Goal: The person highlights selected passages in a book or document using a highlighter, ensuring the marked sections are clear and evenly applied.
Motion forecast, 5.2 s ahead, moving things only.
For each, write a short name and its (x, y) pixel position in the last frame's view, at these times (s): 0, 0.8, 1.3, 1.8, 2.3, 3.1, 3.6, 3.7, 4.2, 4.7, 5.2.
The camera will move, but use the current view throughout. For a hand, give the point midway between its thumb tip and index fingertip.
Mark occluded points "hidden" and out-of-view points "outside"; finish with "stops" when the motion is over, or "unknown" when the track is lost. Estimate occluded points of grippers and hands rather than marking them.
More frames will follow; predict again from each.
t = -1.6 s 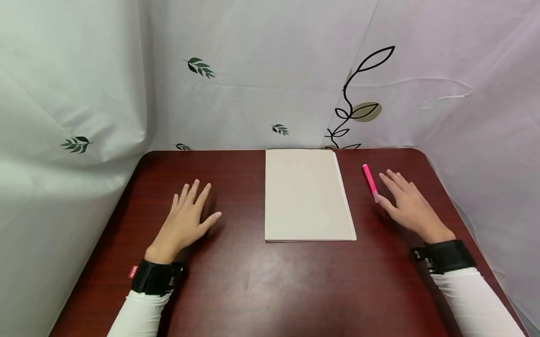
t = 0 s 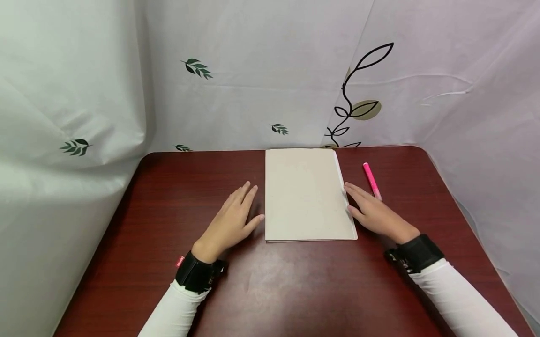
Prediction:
beige document folder: (307, 194) (307, 194) (307, 194) (307, 194) (307, 194) (306, 193) (306, 193) (306, 193) (307, 190) (305, 190) (299, 185)
left hand: (255, 202) (292, 216) (308, 226) (314, 229) (312, 227) (312, 225) (313, 227) (315, 226) (317, 219) (315, 217) (300, 210)

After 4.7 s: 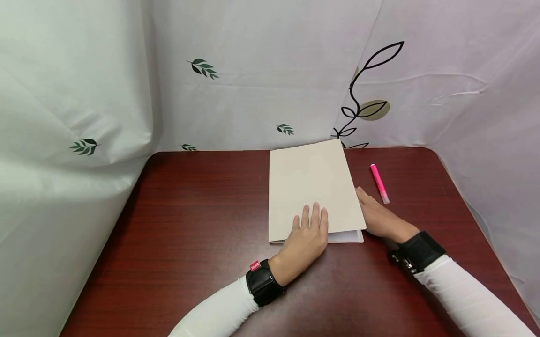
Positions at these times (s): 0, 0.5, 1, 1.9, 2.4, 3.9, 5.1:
beige document folder: (310, 191) (305, 187) (298, 184) (285, 190) (277, 190) (273, 192) (273, 194)
left hand: (320, 220) (305, 212) (289, 209) (261, 204) (246, 198) (186, 192) (176, 210)

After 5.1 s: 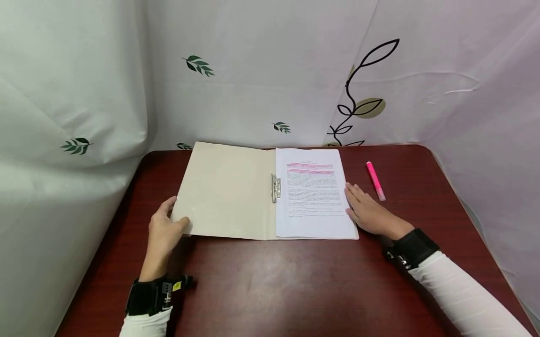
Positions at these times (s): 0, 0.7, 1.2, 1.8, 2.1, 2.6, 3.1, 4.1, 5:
left hand: (172, 209) (182, 216) (187, 221) (188, 224) (189, 225) (189, 224) (189, 225) (189, 223) (190, 208)

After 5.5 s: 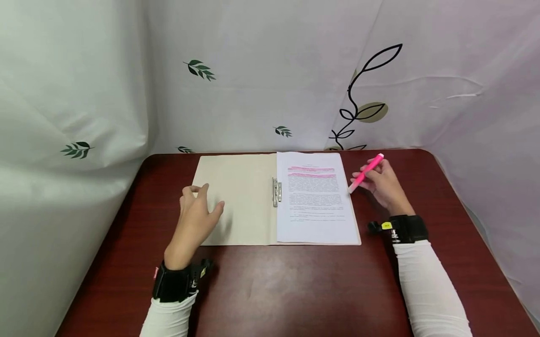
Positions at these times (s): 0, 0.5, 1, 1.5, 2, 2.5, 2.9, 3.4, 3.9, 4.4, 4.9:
pink highlighter: (365, 173) (359, 172) (356, 174) (354, 180) (348, 186) (345, 190) (347, 192) (348, 193) (353, 196) (354, 198) (356, 199)
translucent highlighter cap: (351, 189) (343, 186) (340, 190) (335, 196) (327, 202) (322, 205) (327, 209) (328, 211) (332, 214) (334, 215) hidden
left hand: (209, 195) (249, 185) (281, 182) (314, 193) (329, 201) (330, 207) (333, 214) (335, 216) (338, 220) stops
right hand: (366, 163) (364, 160) (365, 163) (368, 166) (361, 172) (356, 176) (358, 179) (361, 180) (366, 182) stops

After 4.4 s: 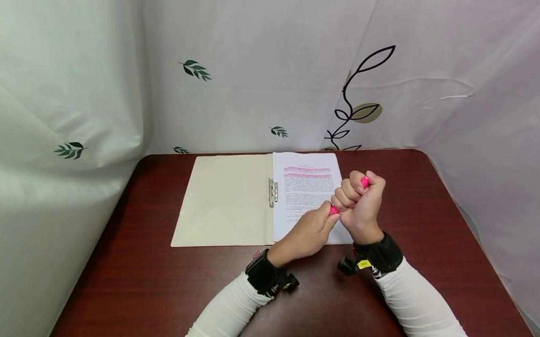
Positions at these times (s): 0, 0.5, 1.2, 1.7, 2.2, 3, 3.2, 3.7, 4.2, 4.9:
pink highlighter: (349, 197) (351, 198) (353, 199) (355, 198) (401, 188) (403, 185) (401, 183) (394, 176) (392, 176) (388, 177)
translucent highlighter cap: (330, 214) hidden hidden hidden hidden hidden hidden (309, 203) (284, 194) (247, 183)
left hand: (335, 219) (337, 221) (339, 223) (339, 225) (324, 229) (320, 222) (319, 219) (311, 210) (283, 201) (248, 181)
right hand: (362, 183) (363, 183) (365, 184) (367, 185) (431, 173) (428, 173) (425, 171) (417, 162) (412, 162) (406, 161)

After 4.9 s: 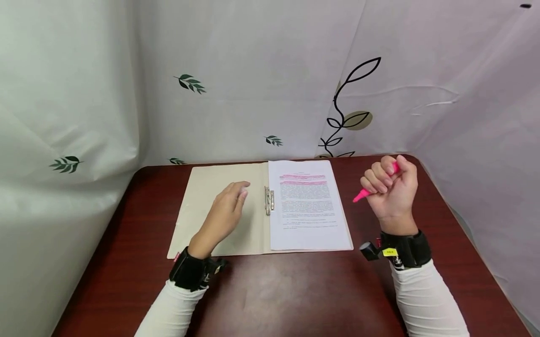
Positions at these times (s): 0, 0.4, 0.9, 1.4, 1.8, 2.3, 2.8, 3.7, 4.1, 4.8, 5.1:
pink highlighter: (379, 182) (377, 182) (380, 181) (377, 182) (375, 182) (376, 181) (377, 183) (362, 178) (355, 178) stops
translucent highlighter cap: (243, 191) (216, 186) (191, 181) (177, 179) hidden hidden hidden hidden hidden hidden hidden
left hand: (244, 189) (215, 183) (188, 179) (172, 178) (169, 181) (167, 186) (167, 188) (166, 188) (159, 186) (165, 182) (181, 186)
right hand: (395, 166) (393, 166) (394, 164) (392, 165) (387, 165) (383, 165) (372, 149) (356, 160) (350, 163) (336, 173) (334, 177)

